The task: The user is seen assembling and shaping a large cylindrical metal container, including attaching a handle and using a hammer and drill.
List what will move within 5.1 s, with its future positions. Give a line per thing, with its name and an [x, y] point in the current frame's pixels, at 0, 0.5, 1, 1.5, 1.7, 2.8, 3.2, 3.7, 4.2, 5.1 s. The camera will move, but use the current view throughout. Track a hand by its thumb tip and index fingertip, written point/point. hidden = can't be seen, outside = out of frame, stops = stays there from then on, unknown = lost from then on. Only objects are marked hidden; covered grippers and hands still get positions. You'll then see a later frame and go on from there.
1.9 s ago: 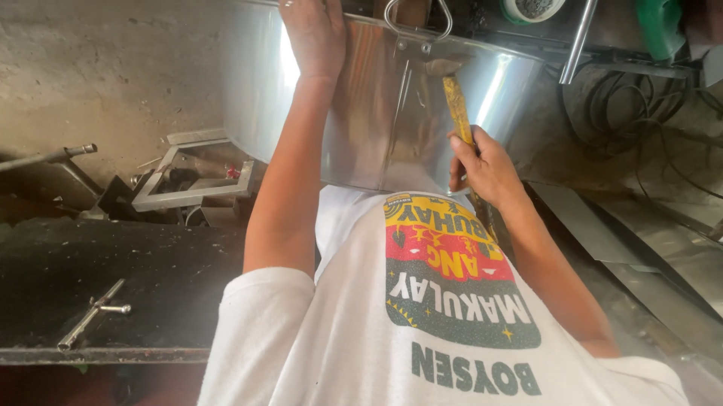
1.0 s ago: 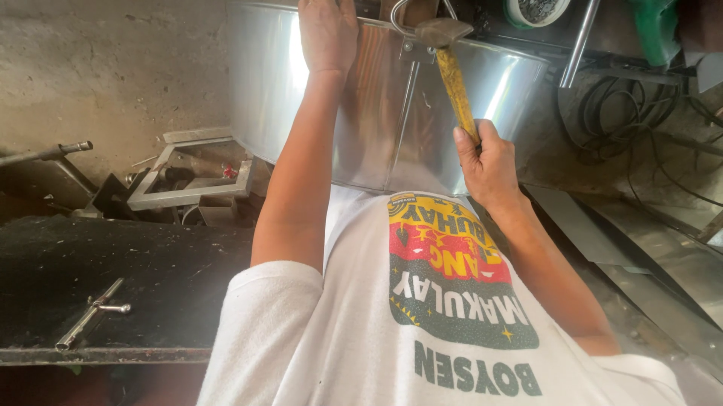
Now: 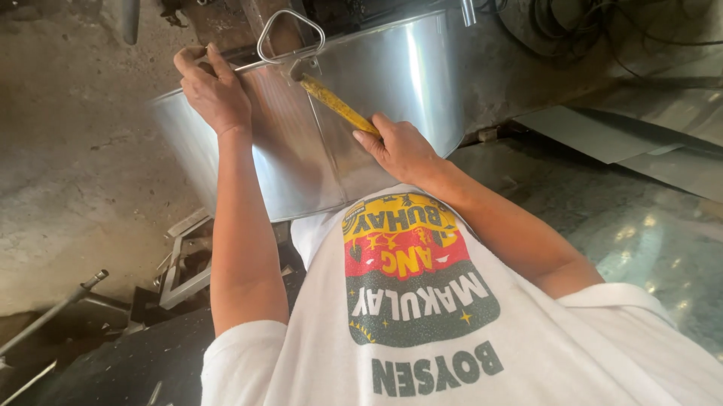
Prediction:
large cylindrical metal container: [316, 126] [329, 115] [326, 126] [317, 129] [318, 127] [323, 124] [324, 121] [325, 122] stops
left hand: [213, 45]/[205, 52] [217, 42]/[209, 48] [227, 44]/[214, 48] [228, 47]/[210, 54] [229, 48]/[218, 58] [232, 45]/[232, 57] [227, 41]/[223, 51] [230, 41]/[219, 47] [226, 39]/[218, 47] [230, 39]/[222, 41]
right hand: [359, 134]/[380, 137] [363, 130]/[379, 131] [365, 131]/[386, 135] [365, 133]/[389, 137] [365, 128]/[388, 134] [380, 127]/[400, 133] [370, 124]/[397, 126] [374, 125]/[398, 134] [370, 135]/[396, 134] [374, 125]/[403, 129]

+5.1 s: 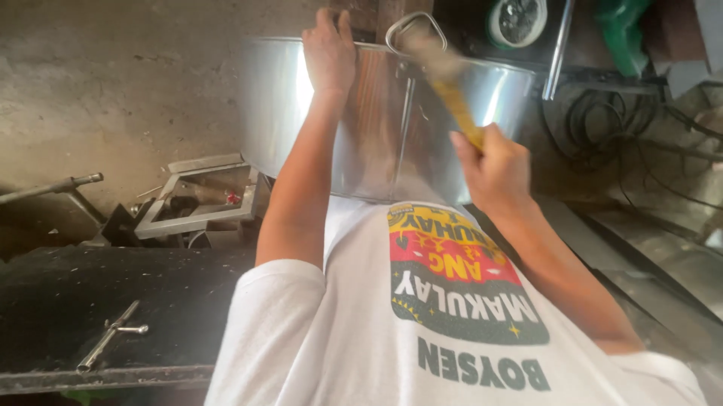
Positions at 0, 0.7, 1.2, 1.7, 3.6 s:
large cylindrical metal container: [384, 122] [385, 119] [389, 122] [401, 123] [431, 127]
yellow-handled hammer: [456, 107] [443, 112] [513, 126] [523, 128] [594, 66]
left hand: [346, 11]/[335, 10] [347, 8]/[336, 11] [359, 48]/[351, 42] [409, 108]/[400, 107] [385, 63]/[371, 43]
right hand: [460, 136]/[480, 150] [452, 136]/[469, 149] [490, 146]/[492, 163] [494, 152]/[496, 165] unknown

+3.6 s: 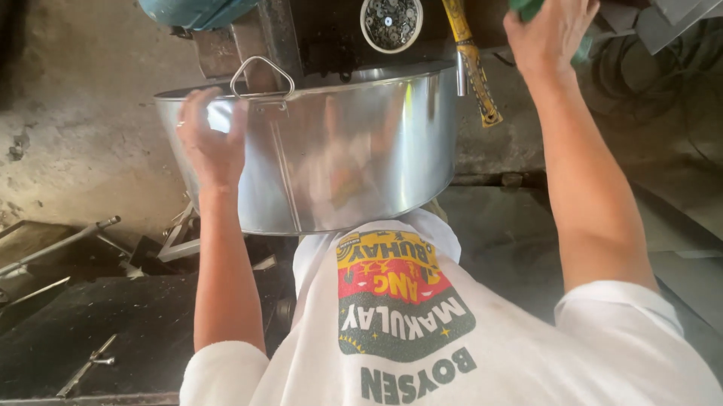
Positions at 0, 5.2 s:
large cylindrical metal container: [314, 152] [278, 162]
left hand: [242, 107]/[218, 94] [289, 98]/[279, 82]

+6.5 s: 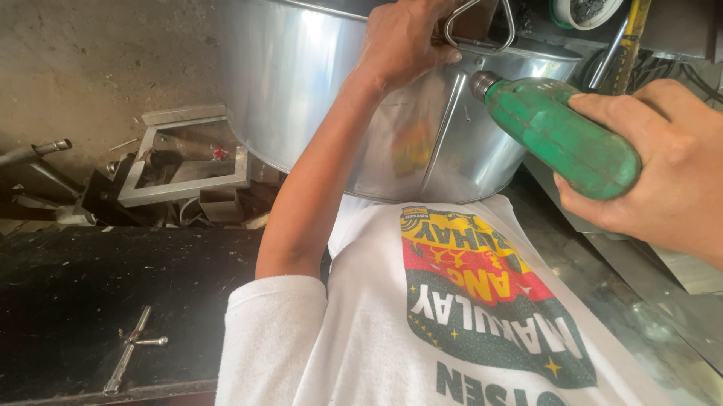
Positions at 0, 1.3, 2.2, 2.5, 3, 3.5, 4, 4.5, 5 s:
left hand: [453, 58]/[459, 3] [454, 57]/[456, 5] [468, 35]/[444, 25] [468, 32]/[447, 24] [458, 27]/[449, 19] [461, 18]/[454, 7] [461, 18]/[451, 16] [462, 19]/[447, 21] [467, 18]/[454, 15]
right hand: [564, 170]/[575, 102] [563, 166]/[576, 105] [560, 177]/[575, 118] [557, 177]/[575, 115] [560, 171]/[576, 115] [555, 169]/[569, 111] [555, 168]/[568, 111] [558, 168]/[570, 108] [563, 170]/[576, 112]

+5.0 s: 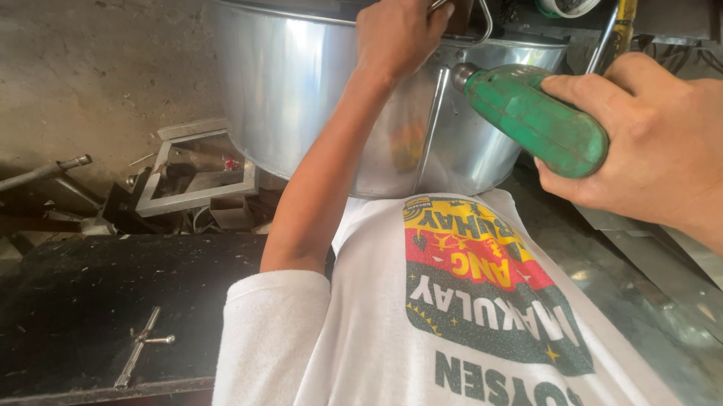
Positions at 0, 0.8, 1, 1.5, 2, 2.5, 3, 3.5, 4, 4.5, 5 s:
large cylindrical metal container: [391, 106] [391, 106] [391, 108] [405, 112] [454, 109] [482, 122] [495, 116] [504, 123] [488, 123] [468, 108] [464, 89]
green electric drill: [533, 117] [520, 114] [517, 116] [569, 147] outside [700, 28] [699, 1] stops
left hand: [448, 7]/[436, 6] [450, 6]/outside [449, 5]/[441, 1] [464, 4]/[433, 4] [487, 2]/[435, 19] [482, 11]/[430, 29] [495, 13]/[448, 30] [502, 7]/[463, 14] [489, 9]/[448, 13] outside/[450, 20] [488, 9]/[454, 36]
right hand: [545, 147]/[552, 86] [537, 150]/[544, 90] [536, 151]/[540, 88] [577, 184]/[594, 116] outside [686, 38]/outside [703, 41]/outside unknown

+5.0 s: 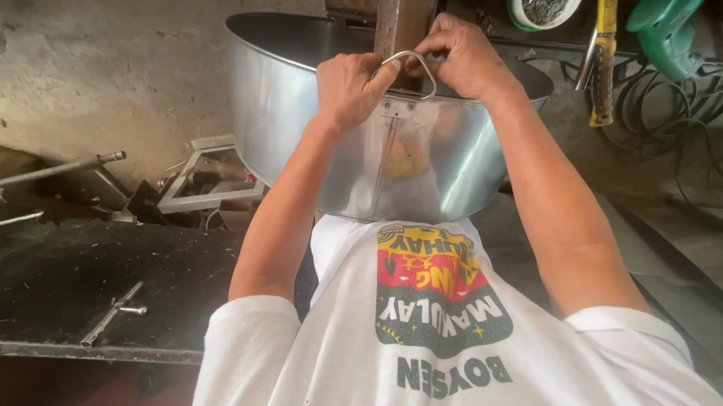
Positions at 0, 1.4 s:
left hand: [394, 61]/[375, 83] [399, 50]/[385, 44]
right hand: [410, 74]/[410, 57] [429, 96]/[431, 85]

